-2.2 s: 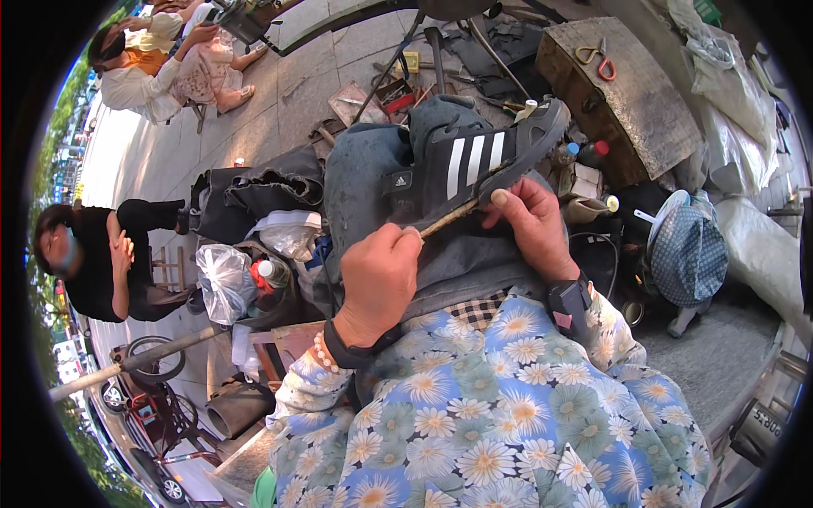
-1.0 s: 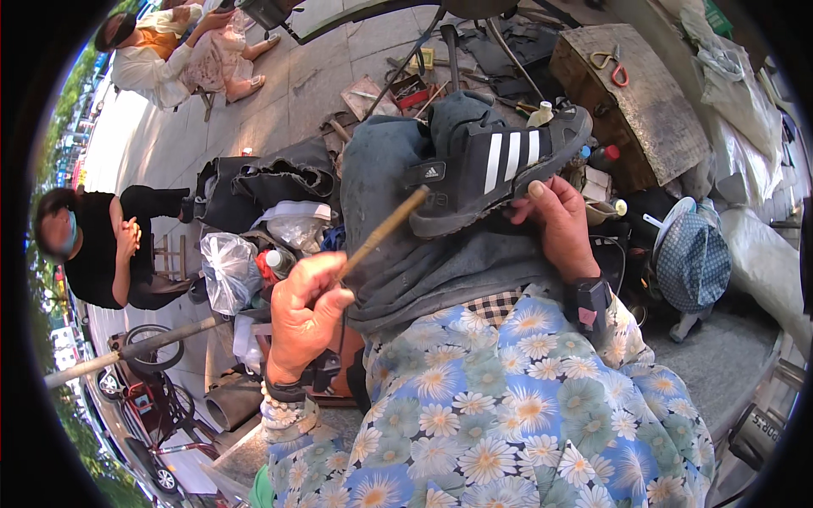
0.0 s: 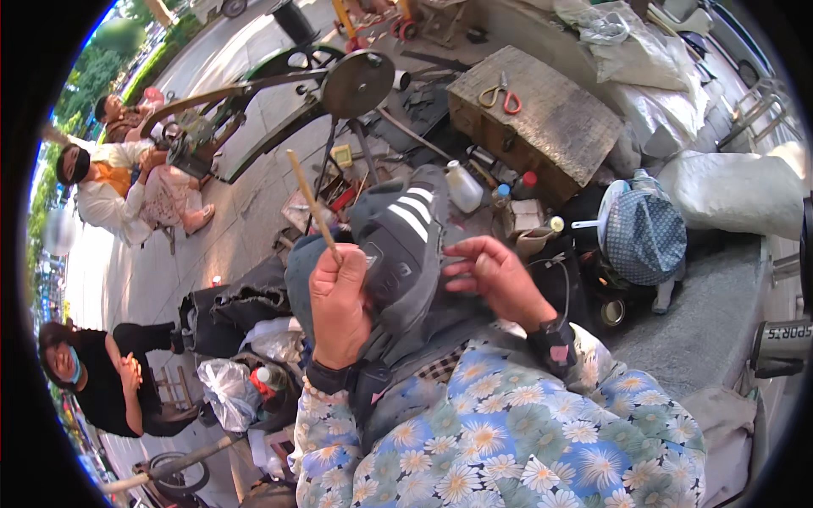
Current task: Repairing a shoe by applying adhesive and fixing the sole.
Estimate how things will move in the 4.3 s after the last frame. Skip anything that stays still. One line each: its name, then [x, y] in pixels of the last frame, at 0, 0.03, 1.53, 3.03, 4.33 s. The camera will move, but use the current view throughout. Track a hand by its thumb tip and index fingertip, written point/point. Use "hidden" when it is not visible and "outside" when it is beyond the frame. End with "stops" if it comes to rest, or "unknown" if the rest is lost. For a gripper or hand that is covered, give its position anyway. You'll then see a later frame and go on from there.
black shoe with three white stripes: [404, 248] [403, 245] [567, 124] [290, 188] [355, 308]
thin wooden glue stick: [313, 203] [308, 195] [235, 279] [220, 211] [390, 342]
left hand: [366, 252]/[371, 258] [356, 242]/[363, 248] [270, 297]/[285, 293] [282, 235]/[280, 218] [357, 326]/[336, 322]
right hand: [477, 260]/[458, 248] [473, 270]/[452, 249] [559, 155]/[588, 158] [350, 285]/[337, 246] [355, 299]/[353, 268]

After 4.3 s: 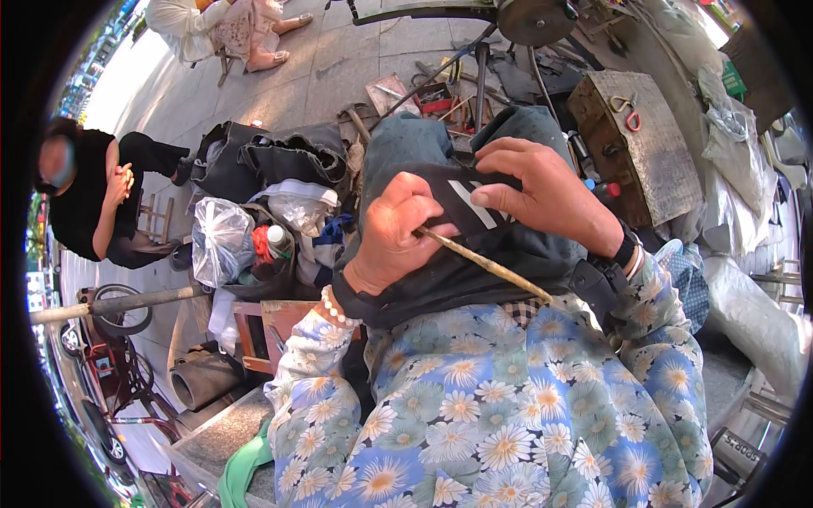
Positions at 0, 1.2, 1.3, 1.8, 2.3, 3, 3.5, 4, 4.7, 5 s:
black shoe with three white stripes: [467, 210] [490, 201] [491, 202] [487, 198] [479, 201] [477, 201] [470, 210] [468, 208] [468, 220] [465, 221]
thin wooden glue stick: [483, 262] [491, 256] [496, 257] [497, 249] [401, 171] [423, 169] [433, 156] [425, 154] [425, 164] [417, 170]
left hand: [449, 230]/[439, 214] [448, 226]/[438, 207] [451, 226]/[441, 209] [459, 230]/[443, 204] [362, 199]/[344, 177] [372, 172]/[382, 159] [385, 134]/[390, 129] [381, 138]/[381, 135] [388, 147]/[379, 142] [374, 154]/[367, 148]
right hand: [480, 201]/[490, 171] [492, 164]/[501, 162] [501, 176]/[504, 164] [504, 173]/[503, 162] [501, 172]/[502, 163] [500, 172]/[495, 160] [498, 180]/[496, 167] [498, 186]/[493, 171] [496, 194]/[501, 186] [494, 200]/[496, 191]

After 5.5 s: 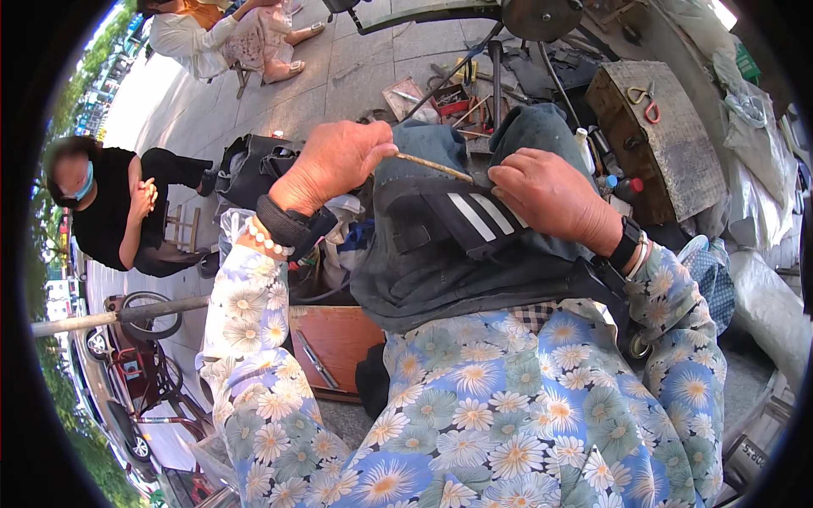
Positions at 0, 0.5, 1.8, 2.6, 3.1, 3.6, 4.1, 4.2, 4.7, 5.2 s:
black shoe with three white stripes: [475, 217] [464, 221] [503, 215] stops
thin wooden glue stick: [429, 165] [432, 177] [313, 176] [297, 168] [302, 164] [297, 175] [299, 172] [302, 172] [301, 171] [288, 139]
white plastic glue jug: [586, 150] [586, 150] [586, 150] [574, 156] [578, 167] [579, 170] [579, 170] [579, 170] [579, 170] [595, 156]
small white jug cap: [582, 132] [582, 132] [582, 132] [587, 138] [590, 141] [601, 147] [634, 161] [641, 164] [674, 180] [674, 180]
left hand: [388, 148]/[380, 144] [394, 168]/[379, 166] [333, 208]/[341, 196] [320, 212]/[325, 208] [321, 211]/[327, 207] [313, 220]/[317, 215] [313, 214]/[319, 210] [316, 215]/[321, 209] [317, 211]/[322, 207] [282, 187]/[289, 177]
right hand: [505, 192]/[511, 187] [504, 204]/[506, 194] [621, 201]/[621, 200] [570, 145]/[571, 142] [581, 143]/[584, 154] [604, 145]/[598, 155] [659, 125]/[657, 132] [666, 163]/[669, 168] [592, 170]/[602, 176] [606, 154]/[611, 153]

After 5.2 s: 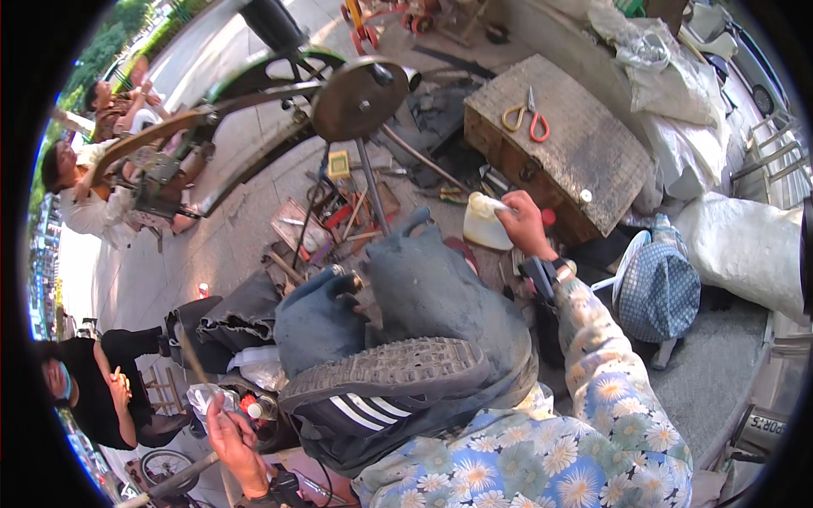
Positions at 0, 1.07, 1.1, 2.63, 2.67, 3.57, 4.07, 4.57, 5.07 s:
thin wooden glue stick: [197, 364] [299, 328] [304, 328] [348, 303] [349, 302] [357, 281] [366, 271] [374, 247] [391, 235]
white plastic glue jug: [486, 222] [427, 276] [421, 278] [427, 287] [428, 289] [471, 263] [479, 252] [481, 235] [483, 225]
left hand: [214, 411]/[215, 393] [253, 358]/[246, 353] [260, 354]/[254, 350] [316, 309]/[319, 297] [318, 308]/[322, 298] [294, 305]/[289, 303] [305, 307]/[299, 306] [322, 300]/[314, 300] [344, 296]/[342, 289]
right hand: [499, 212]/[504, 207] [413, 219]/[382, 209] [407, 221]/[375, 211] [399, 252]/[375, 247] [399, 253]/[376, 248] [470, 224]/[449, 213] [485, 213]/[467, 201] [494, 195]/[480, 181] [499, 190]/[486, 177]

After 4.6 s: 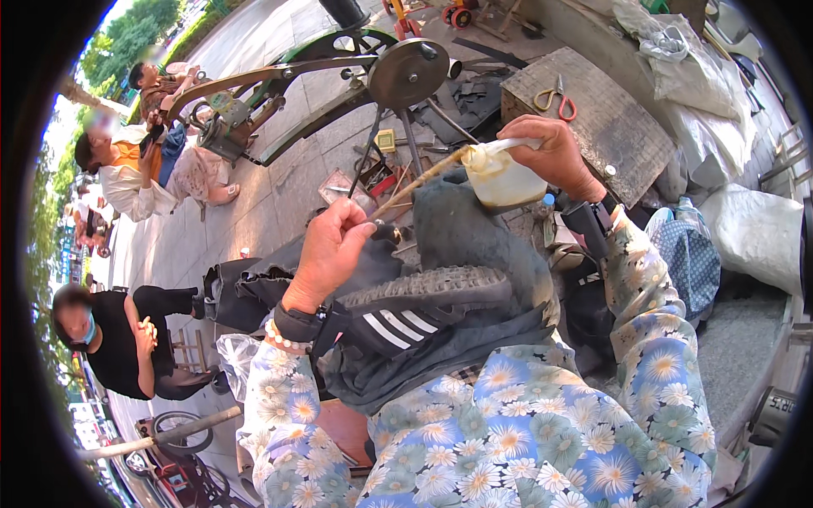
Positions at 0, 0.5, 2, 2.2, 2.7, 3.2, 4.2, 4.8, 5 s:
thin wooden glue stick: [417, 183] [431, 176] [425, 174] [352, 187] [187, 233] [192, 281] [198, 309] [210, 298] [220, 293]
white plastic glue jug: [504, 175] [506, 168] [503, 165] [507, 158] [507, 189] [514, 194] [510, 193] [492, 190] [492, 190]
small white jug cap: [610, 170] [610, 170] [610, 170] [610, 170] [610, 170] [619, 165] hidden [495, 170] [495, 170]
left hand: [369, 224]/[362, 224] [388, 223]/[386, 219] [375, 218]/[383, 226] [281, 205]/[307, 208] [204, 274]/[223, 264] [218, 318]/[234, 313] [227, 352]/[242, 344] [244, 340]/[254, 331] [257, 333]/[265, 324]
right hand: [516, 149]/[504, 137] [520, 146]/[510, 135] [517, 145]/[508, 132] [513, 136]/[514, 130] [508, 187]/[515, 181] [603, 172]/[613, 168] [510, 183]/[500, 179] [496, 160]/[495, 145] [506, 169]/[505, 160]

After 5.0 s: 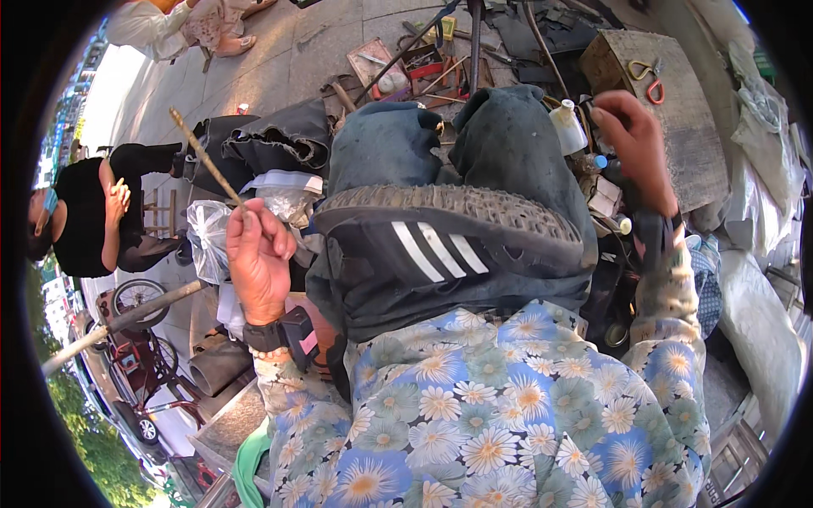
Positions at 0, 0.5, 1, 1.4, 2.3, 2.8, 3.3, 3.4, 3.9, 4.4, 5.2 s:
black shoe with three white stripes: [445, 235] [426, 227] [424, 209] [435, 213] [436, 229] [433, 229] [434, 236] stops
thin wooden glue stick: [206, 159] [306, 102] [316, 84] [332, 109] [380, 82] [342, 141] [357, 227] [363, 233] [373, 227] [382, 222] [364, 222]
left hand: [246, 214]/[257, 201] [310, 174]/[323, 166] [323, 152]/[338, 147] [332, 182]/[341, 181] [376, 174]/[368, 170] [292, 222]/[303, 207] [290, 261]/[291, 250] [292, 265]/[294, 254] [304, 256]/[310, 242] [318, 248]/[327, 237] [303, 246]/[309, 235]
right hand: [594, 118]/[596, 108] [507, 267]/[509, 251] [474, 254]/[448, 218] [485, 227]/[458, 210] [473, 193]/[462, 166] [459, 196]/[466, 185] [454, 201]/[461, 192] [454, 198]/[465, 191] [452, 188]/[460, 184] [452, 196]/[459, 187] [454, 204]/[459, 195]

